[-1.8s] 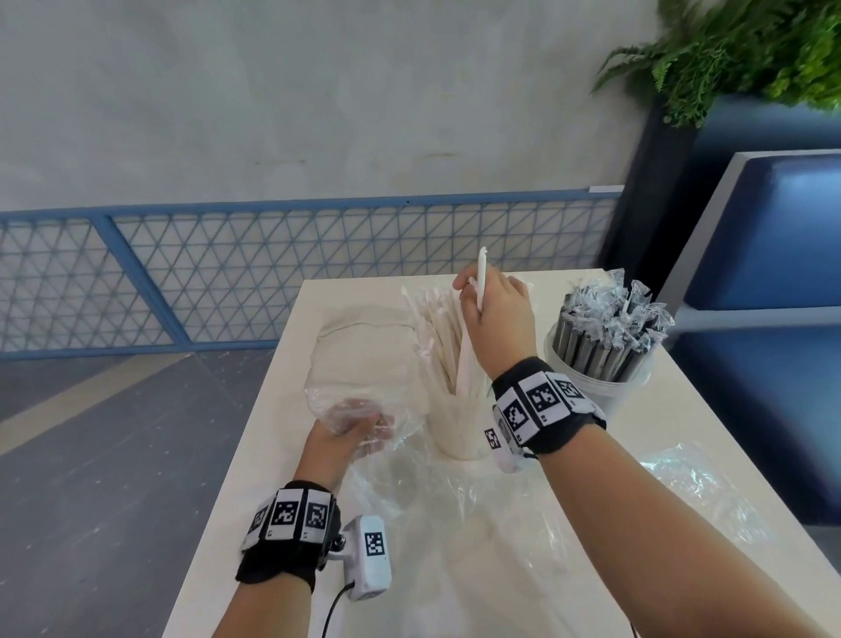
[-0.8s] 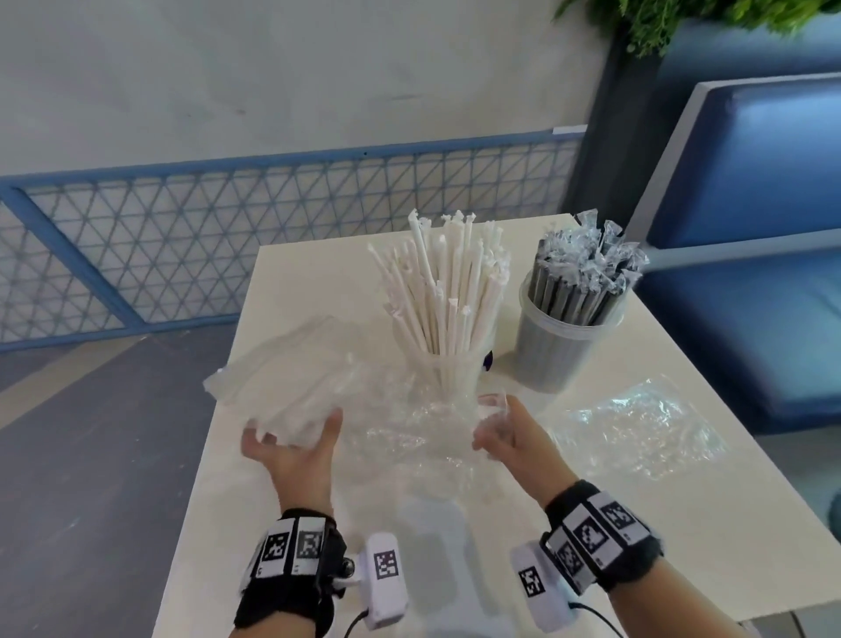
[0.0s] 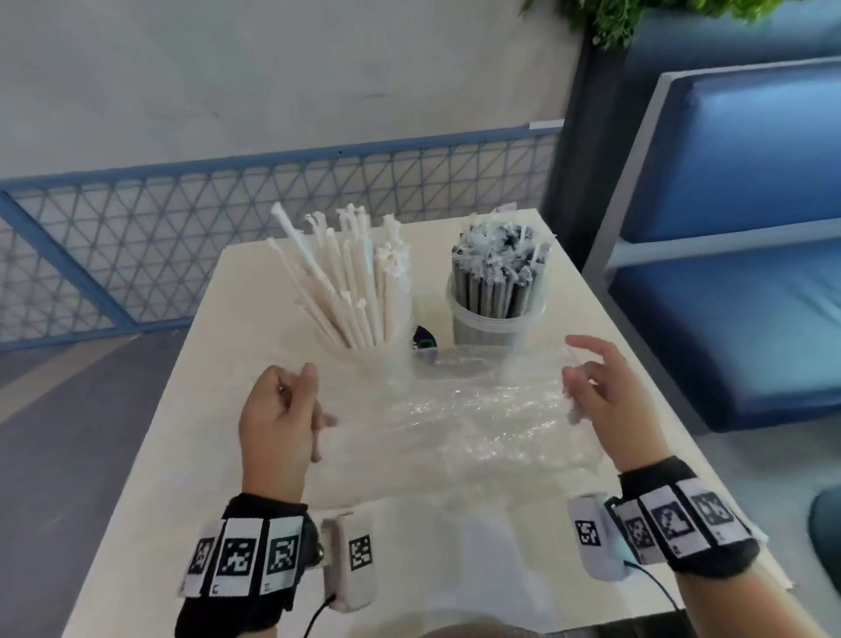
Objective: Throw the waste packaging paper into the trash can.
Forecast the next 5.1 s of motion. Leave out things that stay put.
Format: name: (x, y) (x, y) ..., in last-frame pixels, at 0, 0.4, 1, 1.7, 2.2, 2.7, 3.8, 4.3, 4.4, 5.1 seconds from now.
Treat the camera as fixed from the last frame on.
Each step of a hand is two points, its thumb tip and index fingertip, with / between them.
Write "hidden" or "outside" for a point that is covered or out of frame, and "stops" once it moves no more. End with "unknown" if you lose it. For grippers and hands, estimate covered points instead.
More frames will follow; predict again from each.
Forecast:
white paper-wrapped straw: (304, 253) (304, 253) (304, 253) (304, 253) (304, 253) (313, 209) hidden hidden hidden hidden
large clear plastic bag: (440, 421) (547, 421) (523, 441) (517, 439) (481, 455) (481, 455) (481, 455) (481, 455) (481, 455) (488, 437)
left hand: (306, 367)/(306, 393) (462, 401)/(473, 386) (550, 462)/(520, 417) (491, 429)/(443, 378) (348, 346)/(297, 281) (369, 327)/(359, 264) (347, 346)/(341, 264) (360, 300)/(342, 231) (365, 301)/(328, 227) (458, 445)/(456, 390)
right hand: (567, 368)/(565, 343) (613, 389)/(613, 343) (533, 463)/(536, 408) (547, 462)/(579, 385) (362, 338)/(417, 250) (335, 311)/(376, 237) (350, 329)/(391, 233) (334, 278)/(356, 216) (341, 276)/(366, 214) (491, 421)/(475, 377)

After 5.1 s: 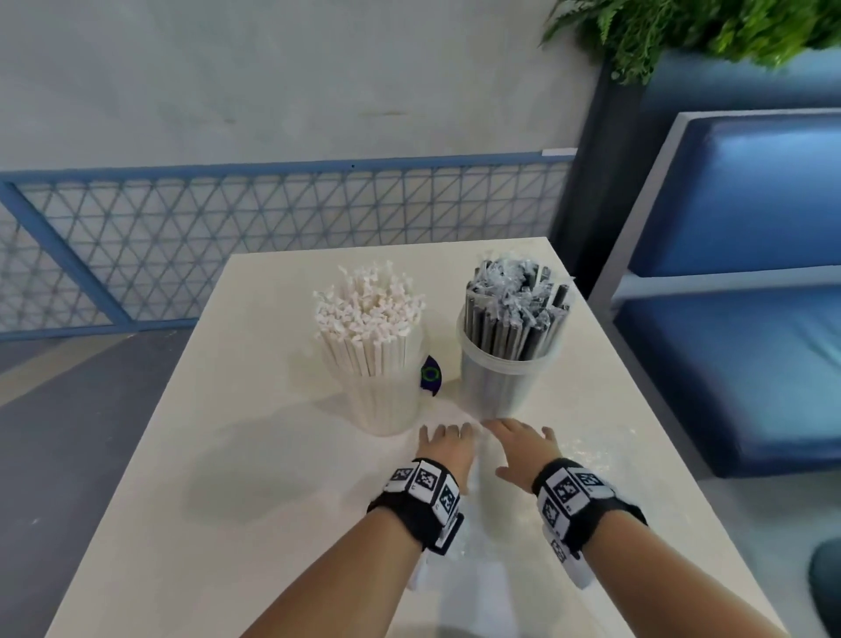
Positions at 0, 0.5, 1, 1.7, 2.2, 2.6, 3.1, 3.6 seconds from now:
large clear plastic bag: (493, 480) (480, 500) (471, 463) (437, 482) (438, 456) (475, 485) (433, 508) hidden
left hand: (460, 486)/(461, 426) (453, 455)/(439, 426) (434, 530)/(386, 448) (396, 486)/(401, 468) (388, 447)/(400, 412) (388, 424)/(418, 423) (408, 481)/(407, 460) unknown
right hand: (496, 463)/(481, 414) (504, 468)/(503, 470) (515, 456)/(517, 459) (483, 473)/(487, 475) (476, 449)/(464, 419) (517, 458)/(512, 454) (471, 497)/(483, 443) unknown

